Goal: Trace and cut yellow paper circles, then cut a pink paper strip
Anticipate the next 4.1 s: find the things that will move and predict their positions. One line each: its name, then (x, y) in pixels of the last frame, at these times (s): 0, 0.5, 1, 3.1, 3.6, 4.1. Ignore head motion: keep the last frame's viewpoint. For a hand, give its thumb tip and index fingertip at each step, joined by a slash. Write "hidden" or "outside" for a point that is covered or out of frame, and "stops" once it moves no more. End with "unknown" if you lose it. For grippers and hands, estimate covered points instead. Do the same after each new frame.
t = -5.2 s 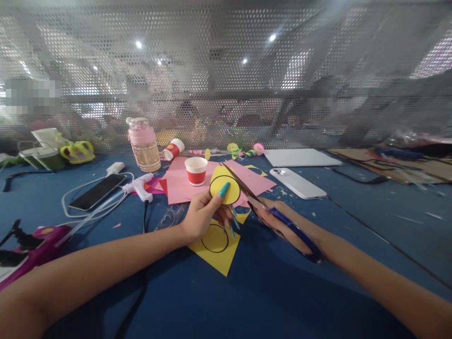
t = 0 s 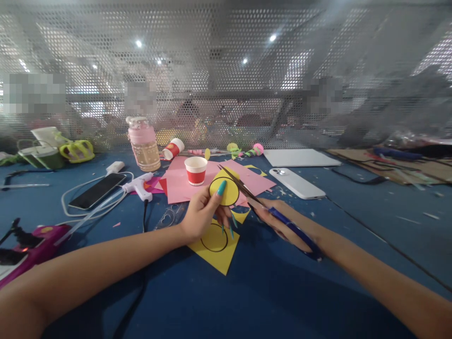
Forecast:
left hand: (227, 189)/(221, 200) (229, 191)/(223, 201) (230, 190)/(223, 201) (233, 194)/(227, 197) stops

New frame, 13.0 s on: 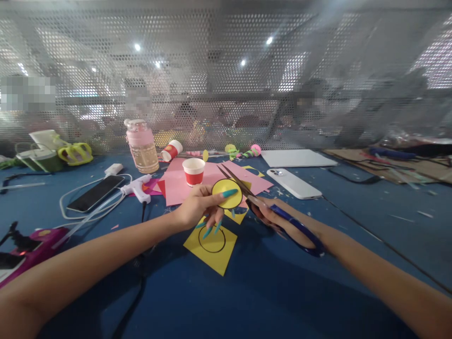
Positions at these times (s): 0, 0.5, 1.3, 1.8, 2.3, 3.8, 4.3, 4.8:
yellow paper circle: (227, 194) (227, 194) (226, 195) (226, 195) (226, 197) (223, 201) (223, 199) (218, 192)
blue-handled scissors: (273, 209) (272, 209) (272, 210) (271, 210) (271, 211) (270, 213) (269, 211) (267, 201)
left hand: (233, 196)/(222, 208) (234, 195)/(221, 207) (232, 197)/(223, 207) (231, 198)/(218, 208) (230, 200)/(217, 208) (225, 205)/(214, 211) (229, 202)/(217, 209) (226, 198)/(224, 198)
right hand: (254, 204)/(242, 212) (254, 205)/(232, 200) (248, 205)/(245, 217) (246, 205)/(246, 216) (246, 207)/(244, 217) (247, 208)/(251, 225) (247, 210)/(261, 221) (248, 192)/(262, 207)

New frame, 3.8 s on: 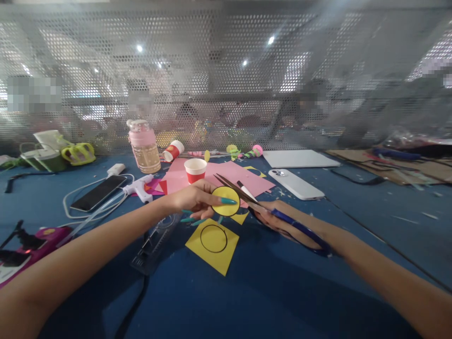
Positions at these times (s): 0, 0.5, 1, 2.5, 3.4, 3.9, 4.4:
yellow paper circle: (225, 201) (225, 199) (220, 193) (215, 181) (216, 182) (219, 185) (217, 191)
blue-handled scissors: (273, 213) (271, 211) (269, 201) (258, 199) (258, 198) (258, 196) (269, 188)
left hand: (228, 205)/(216, 211) (231, 202)/(219, 209) (228, 198)/(225, 198) (213, 186)/(217, 190) (214, 186)/(218, 192) (220, 184)/(214, 195) (218, 189)/(210, 201)
right hand: (249, 209)/(253, 225) (249, 210)/(263, 222) (251, 192)/(264, 207) (249, 196)/(261, 208) (249, 196)/(260, 207) (251, 195)/(263, 205) (268, 191)/(276, 198)

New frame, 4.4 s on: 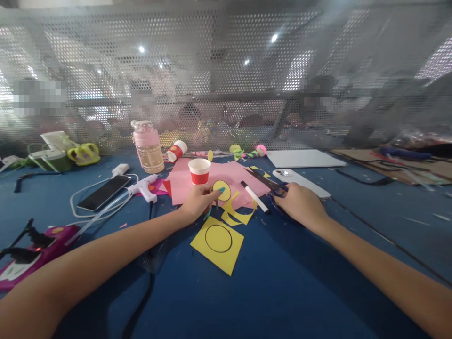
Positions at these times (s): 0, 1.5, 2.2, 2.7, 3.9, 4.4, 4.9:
yellow paper circle: (222, 190) (216, 194) (219, 196) (221, 197) (221, 200) stops
blue-handled scissors: (274, 187) (279, 202) stops
red and white paper cup: (199, 171) (199, 171) (199, 171) (199, 171) (208, 169) stops
yellow paper scraps: (237, 215) (229, 214) (237, 152) (222, 169) stops
left hand: (222, 189)/(215, 201) (215, 193)/(211, 198) (216, 195)/(212, 199) (216, 191)/(215, 194) (199, 189)/(195, 177) unknown
right hand: (273, 191)/(281, 198) (233, 222)/(232, 212) (248, 164)/(248, 159) (218, 169)/(224, 157) (201, 178)/(210, 167) (202, 178)/(213, 168) (203, 177)/(213, 164)

